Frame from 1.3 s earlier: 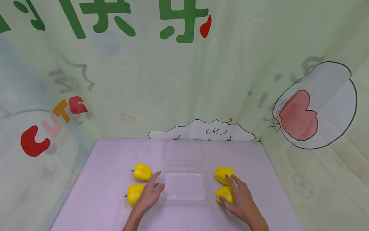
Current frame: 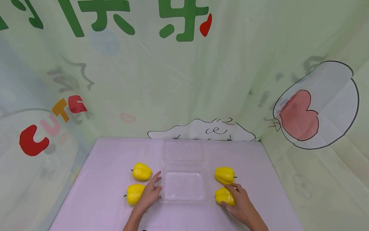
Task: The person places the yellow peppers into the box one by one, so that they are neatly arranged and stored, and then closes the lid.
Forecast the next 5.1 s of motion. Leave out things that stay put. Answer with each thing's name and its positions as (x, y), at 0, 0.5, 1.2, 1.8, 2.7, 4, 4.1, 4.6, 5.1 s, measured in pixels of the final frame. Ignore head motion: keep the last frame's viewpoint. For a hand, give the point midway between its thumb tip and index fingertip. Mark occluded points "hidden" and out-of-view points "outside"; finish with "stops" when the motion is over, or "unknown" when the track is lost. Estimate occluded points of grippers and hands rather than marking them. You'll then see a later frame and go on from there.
yellow bell pepper: (225, 196) (226, 197) (226, 197) (226, 197) (223, 188) (209, 186) (208, 186) (204, 186) (201, 187)
right hand: (230, 194) (231, 194) (232, 195) (232, 194) (230, 186) (216, 184) (215, 184) (210, 184) (208, 186)

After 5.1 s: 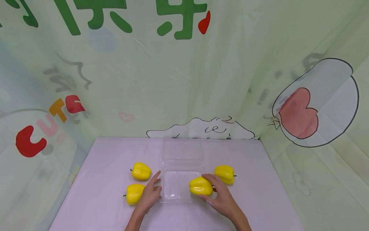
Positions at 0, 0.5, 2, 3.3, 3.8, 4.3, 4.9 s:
yellow bell pepper: (201, 187) (199, 188) (197, 191) (194, 190) stops
right hand: (208, 185) (205, 186) (204, 189) (202, 189) stops

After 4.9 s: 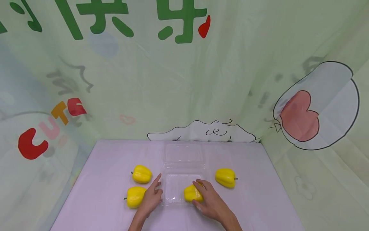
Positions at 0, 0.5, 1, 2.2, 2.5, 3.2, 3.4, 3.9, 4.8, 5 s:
yellow bell pepper: (225, 178) (225, 178) (225, 177) (225, 176) (219, 173) (204, 172) (202, 172) (198, 173) stops
left hand: (170, 181) (170, 181) (170, 181) (172, 183) (177, 186) stops
right hand: (201, 191) (217, 179) (234, 175) (235, 173) (228, 171) (213, 171) (212, 171) (207, 172) stops

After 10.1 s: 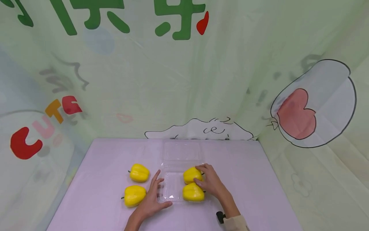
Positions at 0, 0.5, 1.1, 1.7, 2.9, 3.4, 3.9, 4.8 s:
left hand: (175, 185) (175, 186) (175, 185) (175, 185) (178, 188) (176, 187) (162, 186) (142, 193)
right hand: (203, 173) (207, 180) (211, 187) stops

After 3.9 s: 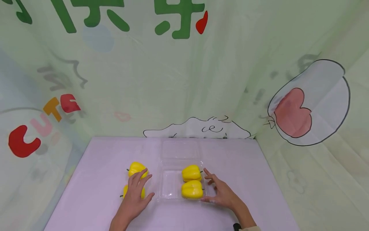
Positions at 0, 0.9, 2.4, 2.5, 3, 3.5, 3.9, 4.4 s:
yellow bell pepper: (133, 193) (133, 194) (134, 194) (134, 194) (139, 188) (145, 185) (153, 185) (164, 188)
left hand: (161, 184) (141, 191) (142, 190) (142, 190) (146, 185) (153, 182) (160, 183) (171, 186)

